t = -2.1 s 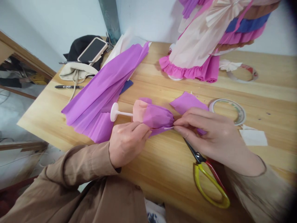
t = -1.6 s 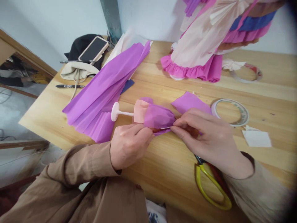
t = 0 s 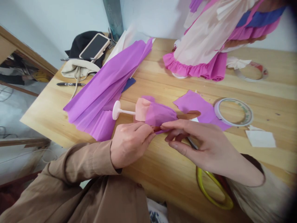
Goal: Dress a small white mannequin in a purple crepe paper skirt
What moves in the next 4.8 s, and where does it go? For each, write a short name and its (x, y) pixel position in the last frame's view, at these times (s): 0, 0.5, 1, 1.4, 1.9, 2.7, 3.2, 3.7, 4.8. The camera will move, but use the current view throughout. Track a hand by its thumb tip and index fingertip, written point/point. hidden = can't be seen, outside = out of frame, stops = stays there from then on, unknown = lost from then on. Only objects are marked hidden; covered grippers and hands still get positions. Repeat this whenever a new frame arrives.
left hand: (154, 131)/(150, 136) (155, 133)/(151, 139) (154, 131)/(150, 136) (154, 131)/(149, 138) (154, 130)/(150, 135) (143, 122)/(139, 131) (146, 122)/(135, 135) (151, 127)/(142, 133) (149, 129)/(151, 128)
right hand: (170, 138)/(162, 129) (171, 134)/(163, 128) (172, 133)/(164, 131) (172, 133)/(164, 133) (172, 135)/(163, 132) (166, 139)/(159, 136) (164, 143)/(158, 138) (163, 144)/(158, 140) (163, 145)/(156, 140)

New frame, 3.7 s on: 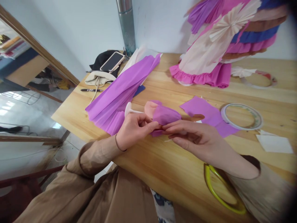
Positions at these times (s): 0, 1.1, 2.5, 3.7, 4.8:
left hand: (160, 124)/(151, 129) (157, 125)/(160, 127) (158, 123)/(153, 129) (158, 124)/(153, 130) (159, 125)/(154, 131)
right hand: (170, 136)/(165, 134) (170, 138)/(164, 135) (171, 133)/(169, 135) (181, 126)/(180, 128) (173, 124)/(175, 119)

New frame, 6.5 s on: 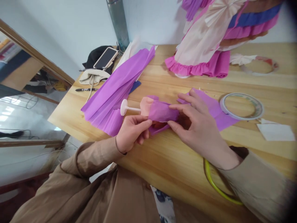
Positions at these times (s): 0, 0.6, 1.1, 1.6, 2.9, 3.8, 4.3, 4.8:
left hand: (155, 120)/(153, 128) (163, 122)/(161, 127) (161, 120)/(155, 130) (159, 121)/(154, 130) (159, 121)/(154, 128) (159, 118)/(156, 125) (161, 118)/(155, 127) (161, 117)/(156, 126)
right hand: (169, 120)/(169, 109) (169, 119)/(168, 109) (169, 120)/(168, 109) (168, 120)/(169, 109) (180, 117)/(174, 118) (172, 124)/(167, 126) (169, 121)/(165, 125) (167, 120)/(163, 124)

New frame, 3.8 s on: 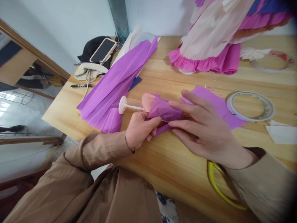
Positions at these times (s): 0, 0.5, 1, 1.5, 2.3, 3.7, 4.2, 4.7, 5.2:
left hand: (161, 118)/(158, 127) (163, 118)/(157, 128) (164, 117)/(158, 127) (164, 116)/(157, 126) (163, 117)/(156, 126) (163, 117)/(157, 125) (164, 116)/(158, 126) (167, 116)/(159, 127) unknown
right hand: (176, 126)/(170, 128) (172, 122)/(167, 127) (170, 121)/(166, 126) (168, 121)/(168, 124) (167, 119)/(166, 123) (166, 118)/(171, 123) (169, 116)/(167, 115) (168, 116)/(167, 118) (168, 116)/(166, 119)

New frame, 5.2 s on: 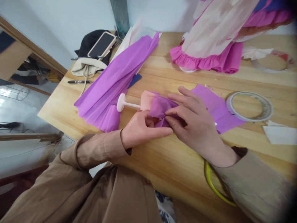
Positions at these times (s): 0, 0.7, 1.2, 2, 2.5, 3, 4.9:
small mannequin with brown bodice and purple paper skirt: (161, 108) (160, 108) (162, 108) (161, 109) (161, 110) (166, 112) (182, 71)
right hand: (168, 115)/(165, 118) (168, 116)/(159, 118) (178, 112)/(179, 108) (177, 116)/(174, 105) (192, 116)/(184, 110) (199, 111)/(189, 108) unknown

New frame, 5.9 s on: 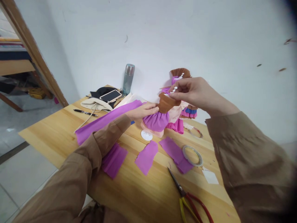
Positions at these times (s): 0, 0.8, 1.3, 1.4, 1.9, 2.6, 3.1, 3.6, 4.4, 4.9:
folded purple crepe paper piece: (176, 154) (176, 154) (176, 154) (176, 154) (176, 154) (176, 154) (176, 154) (176, 154) (178, 158) (179, 181)
left hand: (160, 109)/(164, 111) (159, 112)/(155, 118) (160, 112)/(160, 112) (161, 112)/(159, 112) unknown
right hand: (168, 96)/(171, 96) (161, 119)/(161, 114) (163, 118)/(160, 112) (163, 118)/(161, 115) (164, 117)/(162, 116) (167, 115)/(165, 119) (161, 155)/(158, 156) unknown

